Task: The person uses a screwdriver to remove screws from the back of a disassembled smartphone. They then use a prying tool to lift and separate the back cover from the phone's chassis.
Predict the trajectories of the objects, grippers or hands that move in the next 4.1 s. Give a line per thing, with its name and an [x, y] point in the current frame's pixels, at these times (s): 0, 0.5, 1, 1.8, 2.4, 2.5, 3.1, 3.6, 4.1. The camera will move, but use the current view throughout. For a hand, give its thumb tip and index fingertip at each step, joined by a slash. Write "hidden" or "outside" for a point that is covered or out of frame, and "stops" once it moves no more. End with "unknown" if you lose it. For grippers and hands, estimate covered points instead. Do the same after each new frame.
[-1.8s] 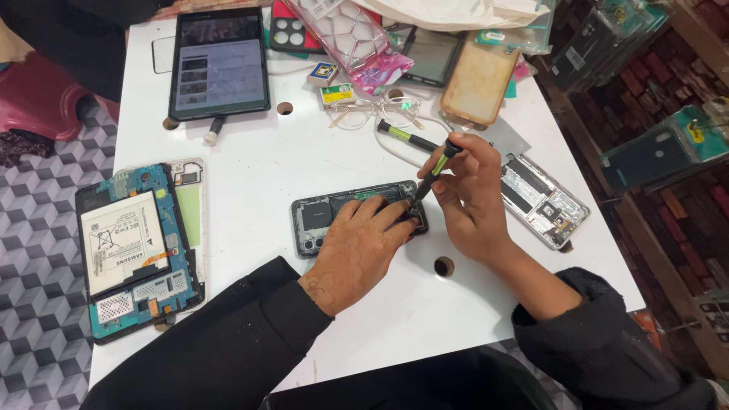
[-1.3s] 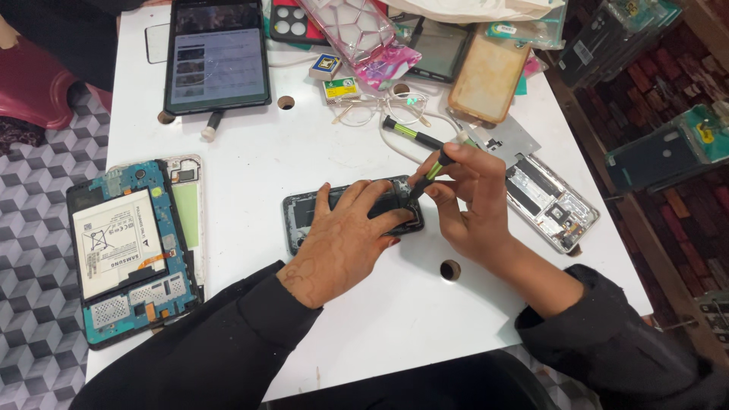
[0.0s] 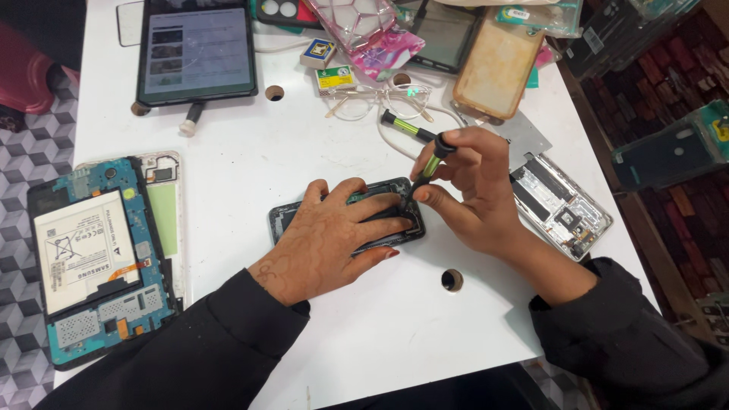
black and green precision screwdriver: [427, 171] [427, 172] [432, 165] [427, 166] [425, 164] [425, 167] [431, 158] stops
right hand: [416, 193]/[448, 141] [414, 194]/[445, 141] [416, 190]/[449, 137] [425, 182]/[450, 131] [427, 182]/[449, 129] [429, 185]/[445, 130] [418, 188]/[454, 109] [416, 188]/[448, 111] [411, 197]/[444, 121]

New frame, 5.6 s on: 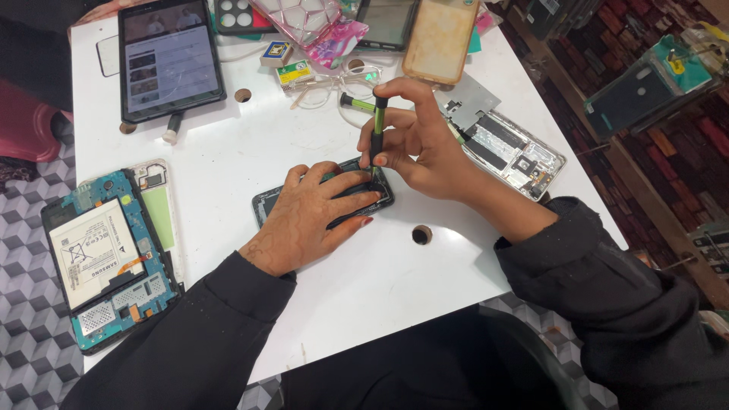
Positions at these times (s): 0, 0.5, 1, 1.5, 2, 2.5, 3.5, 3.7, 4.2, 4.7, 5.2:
black smartphone with exposed internals: [322, 196] [323, 195] [324, 195] [324, 195] [325, 194] [324, 194] [318, 178] [312, 174] [303, 164] [306, 164] [299, 158]
black and green precision screwdriver: [377, 132] [380, 132] [381, 128] [378, 129] [378, 130] [378, 130] [401, 105] [405, 98] [409, 94] [400, 102] [397, 102]
left hand: [366, 225]/[376, 201] [368, 225]/[377, 201] [368, 226]/[374, 202] [367, 227]/[371, 204] [366, 227]/[371, 204] [366, 227]/[370, 204] [353, 204]/[278, 181] [349, 199]/[275, 178] [325, 170]/[267, 176] [300, 154]/[277, 158] [296, 148]/[267, 152]
right hand: [374, 161]/[377, 98] [376, 160]/[380, 96] [374, 159]/[387, 95] [372, 161]/[385, 99] [374, 161]/[383, 100] [373, 160]/[384, 98] [388, 130]/[423, 66] [392, 125]/[432, 58] [394, 119]/[439, 54] [386, 125]/[422, 61] [385, 125]/[419, 59]

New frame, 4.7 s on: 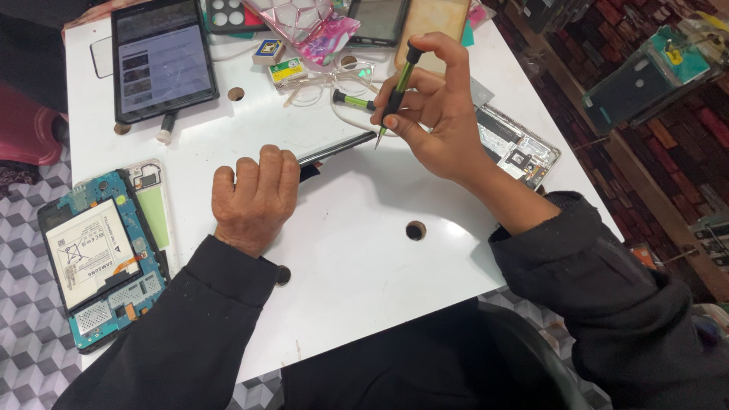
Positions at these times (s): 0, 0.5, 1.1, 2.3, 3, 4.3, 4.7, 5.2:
black smartphone with exposed internals: [303, 159] [296, 153] [289, 148] [287, 141] [296, 158] [286, 181] stops
black and green precision screwdriver: [396, 96] [393, 96] [393, 101] [383, 112] [349, 244] [270, 163] [245, 155] [221, 177]
left hand: [298, 150]/[276, 155] [294, 144]/[266, 148] [302, 145]/[254, 149] [310, 165]/[252, 149] [315, 176]/[270, 151] [202, 107]/[215, 174] [182, 111]/[180, 169] [150, 100]/[164, 155]
right hand: [383, 120]/[417, 54] [382, 120]/[415, 52] [385, 124]/[409, 54] [376, 137]/[382, 61] [343, 269]/[341, 257] [263, 174]/[260, 165] [239, 165]/[237, 157] [218, 187]/[212, 182]

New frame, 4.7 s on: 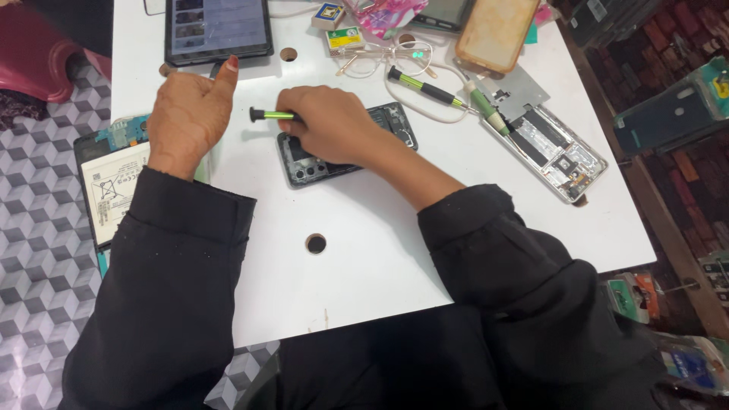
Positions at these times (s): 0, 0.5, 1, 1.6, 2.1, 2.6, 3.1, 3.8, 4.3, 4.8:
black and green precision screwdriver: [292, 116] [264, 135] [329, 67] [384, 71] [439, 80] [433, 74] [434, 75] [434, 77] [428, 80] [435, 69]
left hand: [235, 60]/[220, 120] [205, 41]/[209, 102] [253, 84]/[230, 124] [261, 159]/[238, 141] [250, 143]/[223, 131] [231, 71]/[220, 102] [206, 37]/[191, 109] [234, 65]/[224, 81] [223, 65]/[209, 86] [305, 204]/[300, 136]
right hand: [284, 125]/[283, 118] [260, 145]/[255, 138] [310, 76]/[304, 76] [391, 40]/[371, 67] [449, 59]/[450, 46] [433, 76]/[456, 50] [428, 80]/[456, 50] [427, 75]/[451, 50] [417, 84]/[448, 54] [421, 73]/[452, 43]

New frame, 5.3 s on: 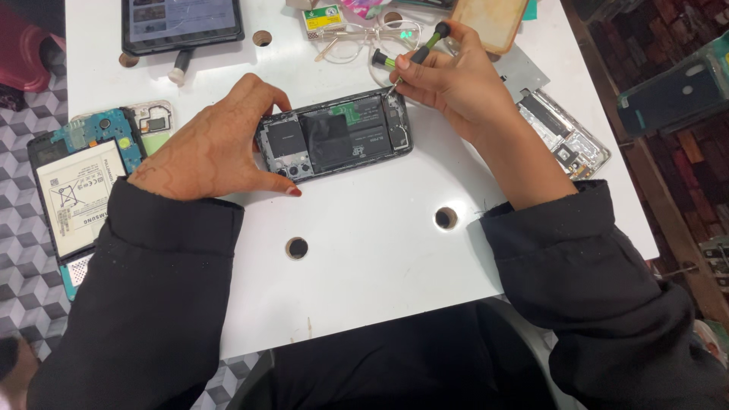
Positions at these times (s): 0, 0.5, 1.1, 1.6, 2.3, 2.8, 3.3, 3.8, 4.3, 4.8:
black smartphone with exposed internals: [334, 136] [335, 131] [333, 131] [331, 133] [328, 124] [328, 122] [331, 116] [331, 102] [341, 118] [335, 102]
black and green precision screwdriver: [420, 55] [421, 53] [420, 54] [418, 59] [416, 60] [417, 58] [422, 52] [428, 35] [412, 42] [420, 32]
left hand: [295, 197]/[286, 112] [296, 195]/[293, 99] [295, 190]/[279, 109] [296, 169]/[278, 109] [299, 176]/[311, 110] [288, 165]/[289, 112] [278, 147]/[283, 111] [289, 136]/[274, 59] [279, 124]/[297, 107] [294, 115]/[277, 102]
right hand: [404, 62]/[443, 24] [407, 60]/[442, 18] [406, 63]/[442, 19] [399, 72]/[443, 23] [400, 73]/[442, 23] [400, 73]/[442, 20] [406, 63]/[447, 10] [419, 44]/outside [399, 59]/outside [413, 44]/outside

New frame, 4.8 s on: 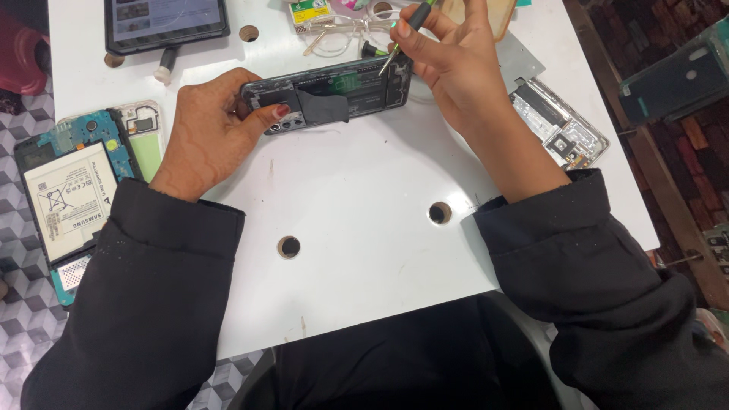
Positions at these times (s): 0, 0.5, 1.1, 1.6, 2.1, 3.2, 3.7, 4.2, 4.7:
black smartphone with exposed internals: [328, 96] [330, 90] [313, 71] [298, 76] [298, 75] [300, 76] [238, 44] [114, 41] [103, 43]
black and green precision screwdriver: [415, 22] [426, 20] [426, 19] [424, 19] [426, 20] [424, 23] [496, 19] [449, 29] [409, 111]
left hand: [286, 110]/[269, 97] [262, 103]/[274, 89] [257, 88]/[252, 82] [259, 86]/[249, 90] [259, 84]/[252, 91] [255, 78]/[253, 96] [164, 46]/[181, 49] [69, 41]/[97, 61] [48, 54]/[95, 89]
right hand: [407, 34]/outside [434, 8]/outside [438, 3]/outside [434, 5]/outside [435, 8]/outside [433, 11]/outside outside/[514, 5] [416, 42]/[419, 43] [399, 152]/[401, 128]

